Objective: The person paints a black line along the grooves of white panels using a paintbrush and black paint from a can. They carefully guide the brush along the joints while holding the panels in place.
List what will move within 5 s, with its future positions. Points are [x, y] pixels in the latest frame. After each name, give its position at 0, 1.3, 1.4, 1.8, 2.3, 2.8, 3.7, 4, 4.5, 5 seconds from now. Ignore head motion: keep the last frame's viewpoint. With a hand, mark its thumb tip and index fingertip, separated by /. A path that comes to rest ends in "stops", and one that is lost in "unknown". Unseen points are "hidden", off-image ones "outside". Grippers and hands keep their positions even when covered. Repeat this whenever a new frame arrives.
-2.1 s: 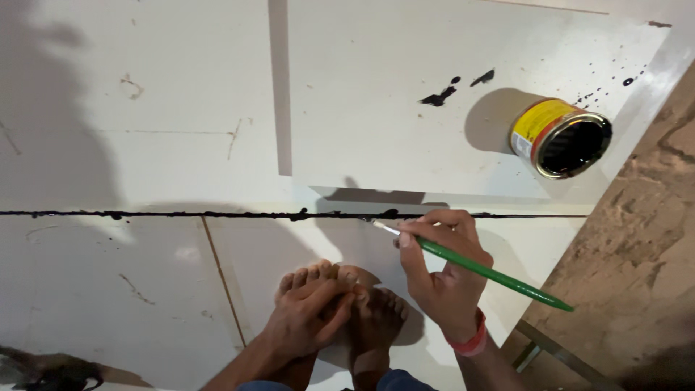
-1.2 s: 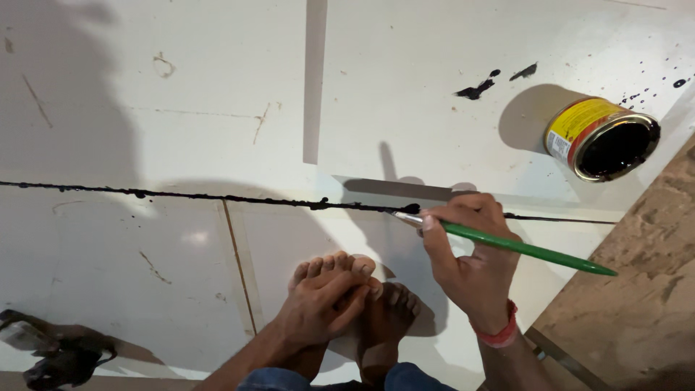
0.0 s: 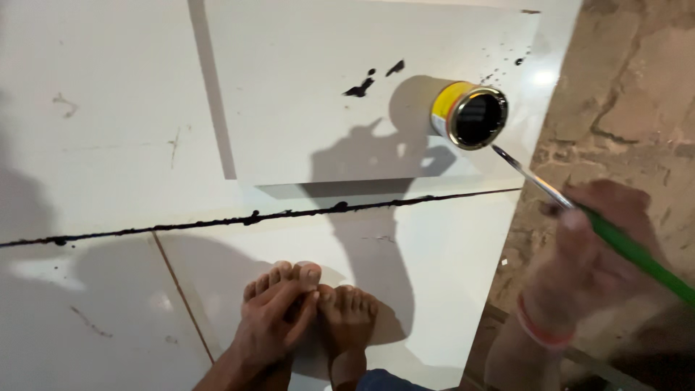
green-handled paintbrush: [604, 228] [587, 187] [592, 196] [592, 198] [586, 221] [582, 227] [570, 234] [566, 240] [570, 231] [574, 207]
right hand: [571, 210]/[568, 198] [555, 166]/[546, 157] [558, 170]/[550, 161] [577, 188]/[571, 173] [557, 208]/[549, 205] [530, 207]/[534, 202] [516, 204]/[519, 196] [516, 210]/[518, 203] [510, 203]/[511, 198] [501, 189]/[505, 194]

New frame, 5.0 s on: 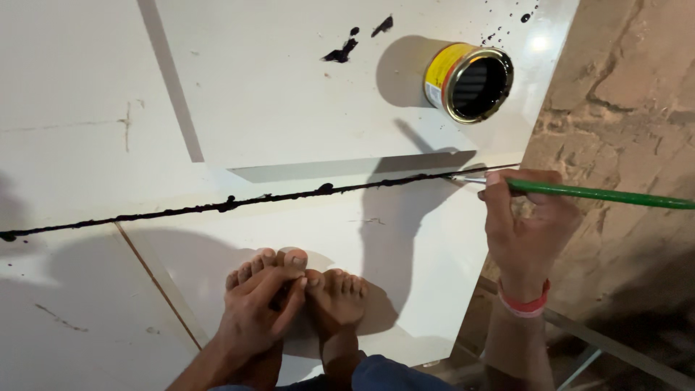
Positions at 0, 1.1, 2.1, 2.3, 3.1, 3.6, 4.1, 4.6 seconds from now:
green-handled paintbrush: [576, 192] [534, 213] [491, 186] [487, 172] [496, 180] [523, 169] [532, 193] [502, 197]
left hand: [301, 287]/[296, 274] [300, 286]/[296, 272] [309, 274]/[305, 266] [309, 277]/[304, 269] [310, 280]/[305, 273] [265, 330]/[252, 333] [258, 335]/[245, 339] [259, 343]/[242, 333]
right hand: [496, 172]/[500, 177] [483, 186]/[486, 183] [432, 174]/[430, 169] [430, 170]/[425, 167] [430, 176]/[426, 171] [452, 165]/[455, 165] [457, 180]/[456, 178] [435, 183]/[434, 175]

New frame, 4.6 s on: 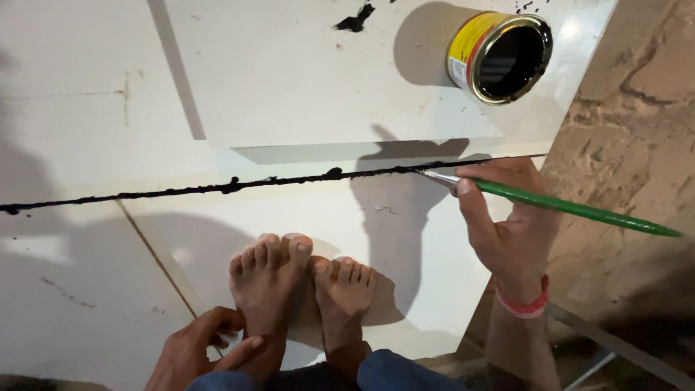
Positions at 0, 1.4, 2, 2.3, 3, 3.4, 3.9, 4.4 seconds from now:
green-handled paintbrush: [547, 202] [605, 185] [617, 189] [619, 191] [668, 205] [629, 176] [670, 145] [685, 154]
left hand: [260, 339]/[242, 327] [249, 335]/[221, 355] [254, 330]/[230, 345] [262, 337]/[234, 339] [278, 349]/[253, 340] [269, 347]/[241, 329] [275, 339]/[239, 300] [278, 335]/[244, 304]
right hand: [467, 181]/[468, 172] [544, 167]/[541, 163] [545, 168]/[548, 166] [554, 170]/[558, 166] [616, 188]/[623, 179] [549, 123]/[549, 118] [649, 129]/[632, 124] [653, 133]/[635, 122]

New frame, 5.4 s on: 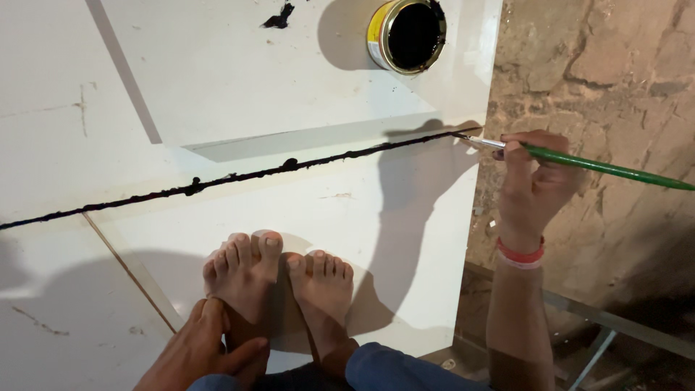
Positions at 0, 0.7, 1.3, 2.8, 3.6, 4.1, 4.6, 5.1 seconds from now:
green-handled paintbrush: [574, 161] [573, 166] [579, 165] [545, 169] [547, 95] [566, 143] [538, 195] [551, 187]
right hand: [513, 142]/[512, 143] [524, 137]/[520, 134] [523, 144]/[518, 140] [490, 129]/[490, 122] [514, 78]/[498, 77] [559, 137]/[545, 137] [491, 164]/[493, 161] [511, 154]/[509, 150]

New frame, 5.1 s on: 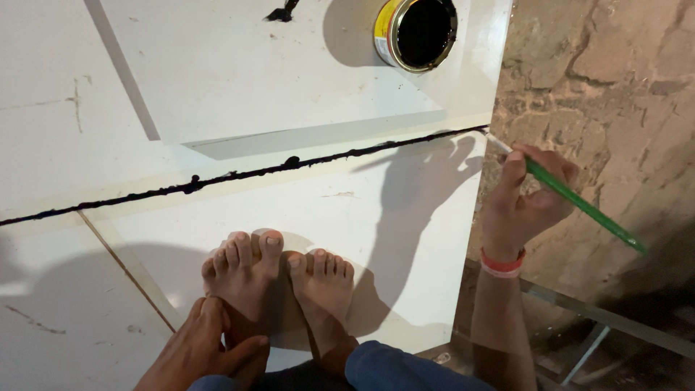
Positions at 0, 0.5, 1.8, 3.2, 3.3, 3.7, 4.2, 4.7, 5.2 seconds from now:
green-handled paintbrush: [560, 188] [552, 192] [580, 181] [585, 152] [588, 148] [584, 152] [576, 156] [589, 171] [588, 170]
right hand: [521, 152]/[518, 148] [513, 154]/[512, 152] [535, 145]/[535, 140] [539, 135]/[529, 129] [542, 134]/[532, 128] [531, 136]/[528, 130] [519, 141]/[513, 136] [548, 148]/[540, 140] [540, 148]/[533, 141]

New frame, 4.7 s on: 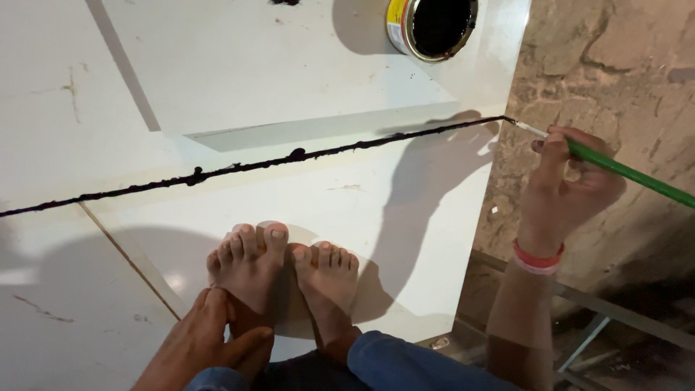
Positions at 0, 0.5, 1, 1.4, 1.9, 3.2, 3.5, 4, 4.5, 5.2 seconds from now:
green-handled paintbrush: [604, 162] [602, 161] [594, 164] [551, 184] [585, 180] [508, 206] [518, 208] [426, 225] [393, 237] [403, 240]
left hand: [268, 332]/[229, 320] [268, 330]/[228, 321] [269, 331]/[230, 322] [277, 327]/[248, 318] [263, 293]/[251, 300] [264, 288]/[254, 292] [267, 285]/[257, 290] stops
right hand: [562, 137]/[554, 129] [553, 137]/[545, 130] [541, 141]/[538, 135] [493, 153]/[493, 147] [542, 147]/[543, 136] [466, 166]/[470, 156] [485, 163]/[492, 153] [387, 187]/[395, 172] [363, 202]/[371, 186] [380, 200]/[387, 183]

